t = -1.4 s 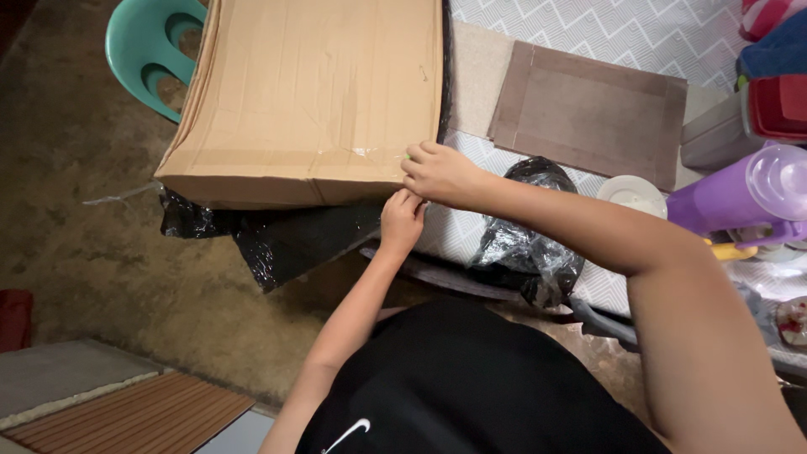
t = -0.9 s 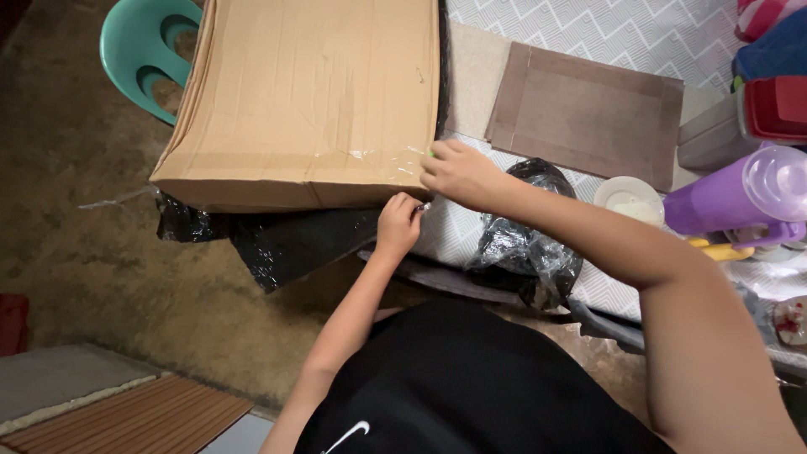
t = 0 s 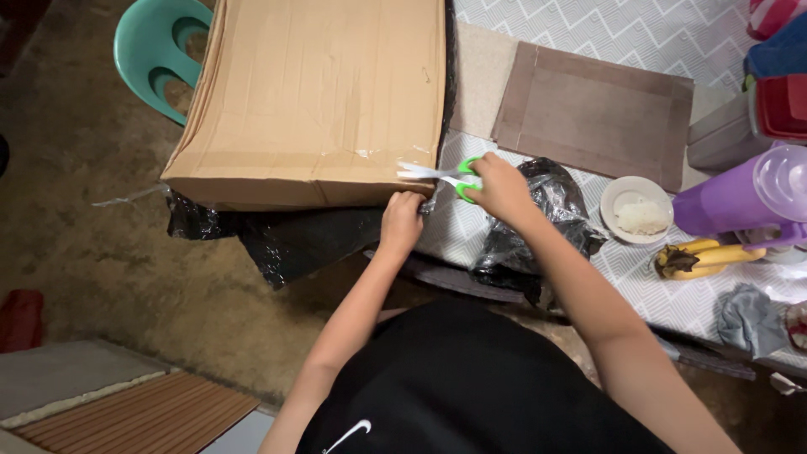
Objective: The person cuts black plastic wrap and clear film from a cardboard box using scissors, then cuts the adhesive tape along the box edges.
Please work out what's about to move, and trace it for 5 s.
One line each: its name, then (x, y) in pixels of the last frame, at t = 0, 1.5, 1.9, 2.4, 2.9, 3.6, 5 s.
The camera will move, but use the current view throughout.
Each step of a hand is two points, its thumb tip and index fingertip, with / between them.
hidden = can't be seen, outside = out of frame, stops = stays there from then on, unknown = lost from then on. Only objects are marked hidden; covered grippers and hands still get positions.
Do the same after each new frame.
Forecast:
green-handled scissors: (449, 177) (456, 187) (437, 173) (430, 176) (424, 178) (438, 169) (440, 172)
left hand: (417, 211)/(423, 200) (422, 212)/(421, 201) (418, 212)/(423, 205) (419, 217)/(419, 211) (449, 263)/(446, 257) outside outside/(494, 451)
right hand: (462, 192)/(470, 170) (474, 190)/(466, 178) (452, 188)/(446, 180) (427, 203)/(424, 193) (440, 203)/(437, 196) (450, 190)/(446, 183) (455, 191)/(451, 185)

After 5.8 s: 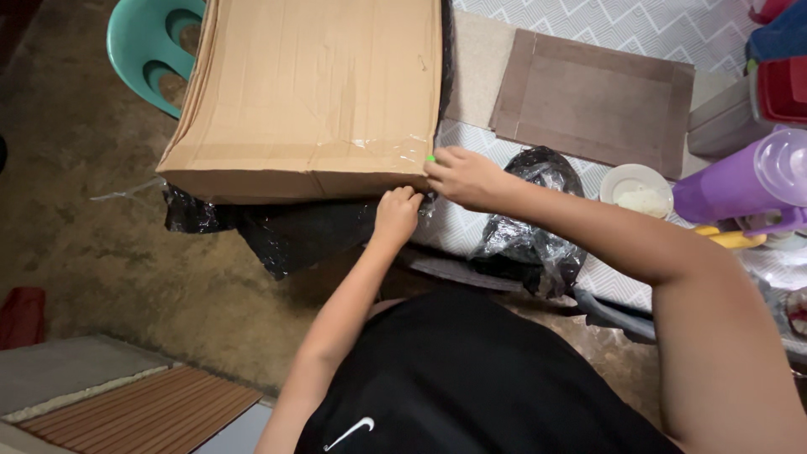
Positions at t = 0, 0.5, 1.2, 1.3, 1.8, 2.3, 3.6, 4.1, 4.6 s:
green-handled scissors: (431, 166) (434, 175) (437, 186) (460, 186) (485, 226) (457, 206) (446, 226) (441, 224) (455, 227)
left hand: (416, 202)/(420, 197) (412, 212)/(416, 210) (415, 228)/(417, 213) (424, 230)/(415, 206) (412, 215)/(417, 209) (416, 217)/(419, 212) (410, 217)/(413, 216) (410, 218)/(415, 218) (413, 236)/(416, 215)
right hand: (446, 187)/(438, 177) (421, 199)/(418, 189) (449, 197)/(444, 187) (469, 190)/(466, 179) (490, 238)/(517, 239) (435, 206)/(478, 212) (439, 228)/(478, 247) (432, 233)/(467, 242) (446, 225)/(473, 244)

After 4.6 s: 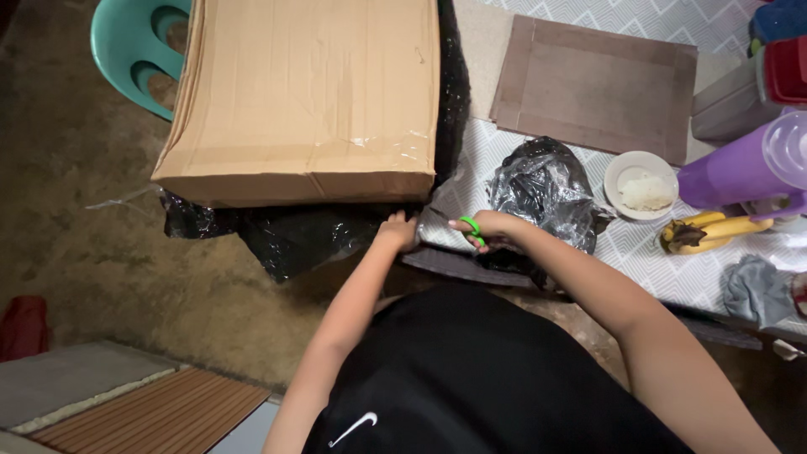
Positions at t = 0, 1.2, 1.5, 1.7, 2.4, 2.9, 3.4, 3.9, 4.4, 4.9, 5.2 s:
green-handled scissors: (459, 224) (462, 216) (438, 192) (459, 182) (483, 181) (439, 170) (455, 180) (361, 187) (320, 188) (338, 190) (363, 197)
large cardboard box: (310, 91) (310, 91) (310, 91) (310, 91) (310, 91) (310, 91) (315, 81) (320, 79) (330, 81) (323, 82) (319, 83)
left hand: (415, 234)/(417, 213) (425, 242)/(416, 204) (422, 245)/(417, 209) (424, 244)/(419, 209) (399, 231)/(400, 219) (259, 198)/(246, 204) (208, 190)/(187, 202) (226, 196)/(207, 195) (213, 203)/(233, 196) (208, 202)/(216, 195) (189, 192)/(197, 178)
right hand: (449, 223)/(478, 242) (445, 205)/(455, 213) (423, 195)/(437, 183) (445, 194)/(456, 181) (467, 186)/(472, 196) (421, 182)/(430, 171) (430, 181)/(452, 180) (365, 200)/(378, 177) (332, 201)/(332, 180) (352, 197)/(349, 183) (372, 200)/(370, 182)

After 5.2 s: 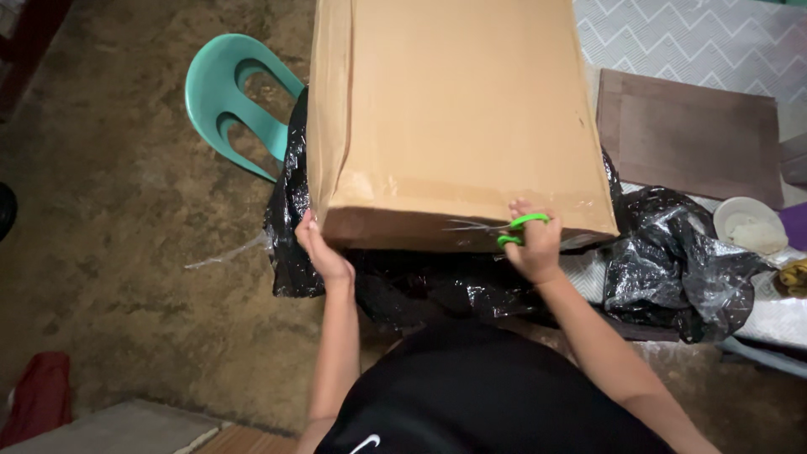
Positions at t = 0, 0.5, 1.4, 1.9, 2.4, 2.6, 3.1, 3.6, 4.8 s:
green-handled scissors: (501, 228) (546, 222) (646, 197) (710, 188) (715, 186) (720, 190) (663, 251) (570, 216) (500, 193)
large cardboard box: (456, 116) (471, 113) (583, 81) (679, 71) (693, 72) (687, 71) (692, 82) (674, 84) (657, 90)
black plastic wrap sheet: (416, 282) (416, 282) (416, 282) (416, 282) (416, 282) (416, 282) (416, 282) (416, 282) (394, 150)
left hand: (309, 227)/(310, 212) (382, 210)/(354, 185) (547, 164)/(528, 120) (682, 142)/(688, 69) (687, 147)/(691, 88) (665, 152)/(658, 95) (642, 164)/(624, 108) (595, 169)/(590, 120) (406, 243)/(403, 224)
right hand: (507, 231)/(514, 214) (546, 219)/(563, 191) (630, 185)/(666, 165) (692, 177)/(750, 157) (700, 166)/(767, 148) (685, 173)/(750, 154) (628, 217)/(683, 200) (547, 207)/(580, 164) (525, 200)/(523, 183)

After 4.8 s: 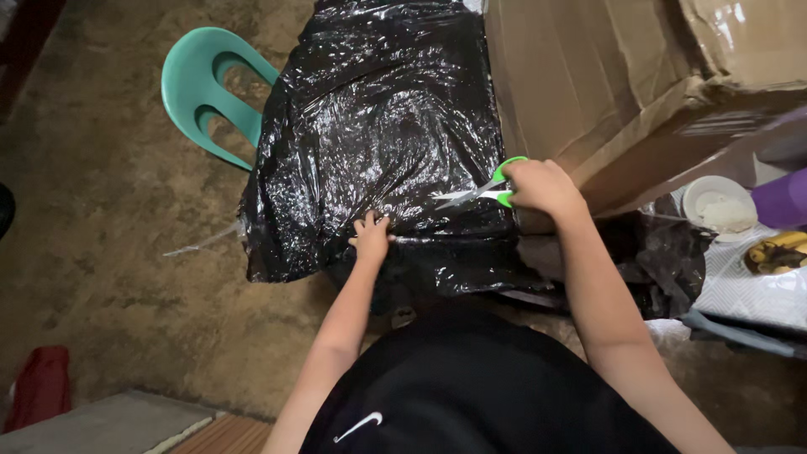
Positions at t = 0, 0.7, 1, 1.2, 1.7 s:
green-handled scissors: (483, 192) (485, 163) (487, 162) (483, 179) (487, 175)
black plastic wrap sheet: (378, 145) (388, 121) (403, 115) (407, 114) (411, 119)
left hand: (392, 240)/(389, 221) (441, 182)/(435, 178) (493, 198)/(482, 183) (488, 202)/(487, 178) (372, 211)/(361, 205)
right hand: (509, 199)/(506, 182) (499, 184)/(511, 162) (505, 182)/(512, 158) (499, 196)/(496, 171) (507, 190)/(509, 166)

